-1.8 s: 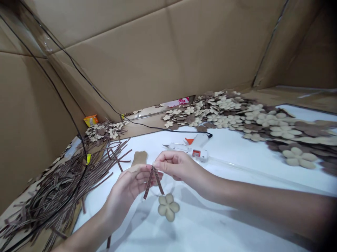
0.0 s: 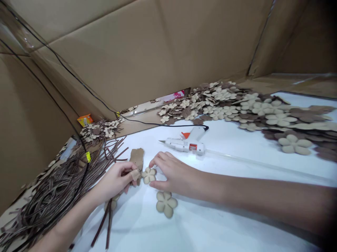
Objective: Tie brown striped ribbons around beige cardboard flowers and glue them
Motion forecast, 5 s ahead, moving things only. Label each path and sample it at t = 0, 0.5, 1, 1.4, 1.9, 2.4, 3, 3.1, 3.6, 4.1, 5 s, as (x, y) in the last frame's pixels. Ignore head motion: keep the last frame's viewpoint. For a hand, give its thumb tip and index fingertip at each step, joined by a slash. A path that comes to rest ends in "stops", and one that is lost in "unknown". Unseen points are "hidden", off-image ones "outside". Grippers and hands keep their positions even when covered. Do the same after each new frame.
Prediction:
brown striped ribbon: (132, 172) (134, 173) (137, 173) (146, 175) (140, 178) (143, 180) (149, 175) (149, 175) (149, 178) (149, 179) (145, 180)
left hand: (142, 171)/(137, 180) (143, 178)/(140, 185) (138, 178)/(141, 184) (144, 179)/(143, 185) (148, 177)/(145, 185) (150, 173)/(147, 186) (148, 175)/(148, 180) (148, 174)/(148, 181) (147, 176)/(146, 186) (148, 178)/(145, 187) (146, 178)/(143, 186)
right hand: (151, 183)/(150, 170) (157, 170)/(142, 173) (153, 182)/(150, 174) (152, 170)/(150, 172) (152, 173)/(152, 177) (155, 171)/(153, 176) (155, 172)/(154, 178) (155, 173)/(154, 179) (156, 176)/(155, 181) (156, 179)/(157, 183) (159, 181)/(152, 180)

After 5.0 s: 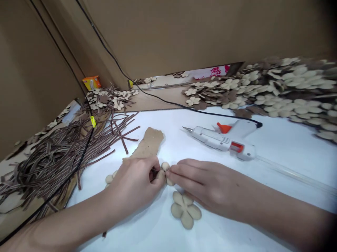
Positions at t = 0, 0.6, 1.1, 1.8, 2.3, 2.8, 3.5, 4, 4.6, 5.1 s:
brown striped ribbon: (160, 173) (157, 175) (157, 186) hidden hidden hidden hidden hidden hidden hidden
brown striped ribbon: hidden hidden hidden hidden hidden (123, 126) (215, 174) (176, 179) (176, 184) (172, 172)
left hand: (160, 170)/(154, 179) (153, 158)/(149, 164) (158, 199)/(170, 175) (168, 205)/(158, 187) (161, 199)/(156, 186) (159, 199)/(157, 184) (160, 204)/(169, 182) (160, 200)/(168, 178) (158, 197)/(167, 178) (157, 196)/(167, 176)
right hand: (182, 182)/(169, 176) (180, 182)/(168, 180) (181, 179)/(170, 181) (125, 134)/(118, 136) (88, 138)/(93, 138) (135, 103)/(131, 118) (262, 147)/(229, 157) (191, 160)/(167, 155) (170, 169)/(168, 171) (174, 168)/(172, 172)

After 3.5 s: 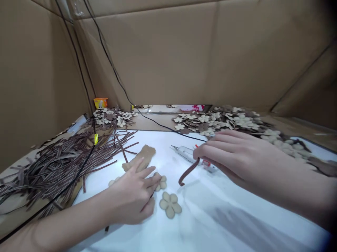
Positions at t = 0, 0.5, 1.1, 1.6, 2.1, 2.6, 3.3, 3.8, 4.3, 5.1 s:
brown striped ribbon: hidden hidden hidden hidden (157, 198) (151, 203) stops
brown striped ribbon: (189, 170) (167, 182) (166, 188) (164, 178) (173, 165) (174, 163) (161, 172) (164, 181) (165, 187) (164, 181)
left hand: (155, 200)/(161, 186) (155, 198)/(161, 183) (153, 196)/(160, 184) (153, 195)/(160, 182) (151, 189)/(163, 180) (147, 167)/(153, 173) (160, 176)/(160, 181) (161, 181)/(161, 188) (163, 178)/(163, 183) (167, 182)/(170, 186)
right hand: (206, 154)/(196, 161) (178, 168)/(161, 164) (163, 175)/(161, 178) (165, 175)/(164, 178) (173, 158)/(171, 157) (174, 154)/(173, 155) (161, 169)/(161, 173) (163, 172)/(162, 176) (161, 171)/(162, 177) (163, 167)/(162, 172)

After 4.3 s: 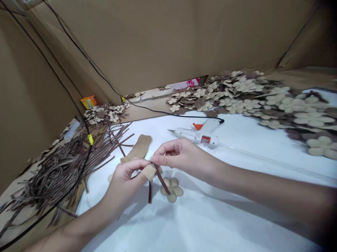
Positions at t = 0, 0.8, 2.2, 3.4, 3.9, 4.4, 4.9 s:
left hand: (155, 167)/(158, 171) (160, 169)/(165, 173) (153, 160)/(164, 166) (157, 161)/(160, 164) (156, 162)/(161, 167) (158, 160)/(160, 164) (158, 163)/(159, 164)
right hand: (151, 160)/(154, 165) (153, 155)/(154, 161) (154, 158)/(157, 170) (154, 157)/(158, 166) (155, 154)/(159, 168) (155, 154)/(155, 165) (157, 155)/(159, 170)

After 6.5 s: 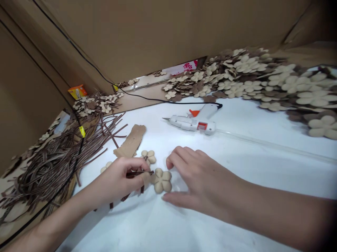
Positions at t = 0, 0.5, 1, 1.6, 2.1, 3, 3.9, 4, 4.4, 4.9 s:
brown striped ribbon: (138, 174) (143, 178) (146, 181) (155, 183) (154, 181) (157, 177) (158, 183) (158, 182) (153, 183) (154, 173)
left hand: (150, 174)/(148, 181) (159, 177)/(157, 187) (163, 180)/(160, 192) (161, 171)/(165, 187) (158, 172)/(162, 187) (160, 176)/(161, 193) (162, 175)/(165, 192) (162, 173)/(164, 190) (160, 169)/(157, 186) (150, 163)/(164, 181)
right hand: (165, 191)/(172, 173) (172, 172)/(163, 166) (164, 175)/(165, 181) (164, 169)/(166, 178) (164, 168)/(166, 173) (165, 169)/(165, 173) (163, 171)/(166, 176) (164, 169)/(166, 175) (166, 167)/(165, 174) (162, 162)/(165, 167)

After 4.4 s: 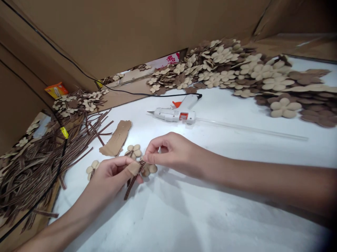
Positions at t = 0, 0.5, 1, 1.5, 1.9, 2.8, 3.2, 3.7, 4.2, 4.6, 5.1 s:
brown striped ribbon: (136, 174) (138, 165) (141, 165) (141, 164) (139, 164) (136, 163) (136, 166) (140, 167) (141, 165) (136, 170) (139, 169)
left hand: (143, 161)/(142, 178) (134, 156)/(148, 172) (138, 157)/(151, 173) (145, 168)/(147, 177) (130, 161)/(144, 193) (138, 163)/(140, 168) (141, 163)/(142, 174) (140, 163)/(146, 177) (138, 164)/(150, 171) (145, 166)/(139, 178) (141, 167)/(136, 181)
right hand: (148, 158)/(148, 165) (145, 154)/(149, 158) (145, 154)/(147, 163) (145, 154)/(147, 161) (142, 154)/(147, 161) (142, 155)/(144, 162) (144, 161)/(145, 165) (139, 157)/(147, 163) (140, 154)/(148, 160) (143, 159)/(148, 166) (149, 161)/(154, 169)

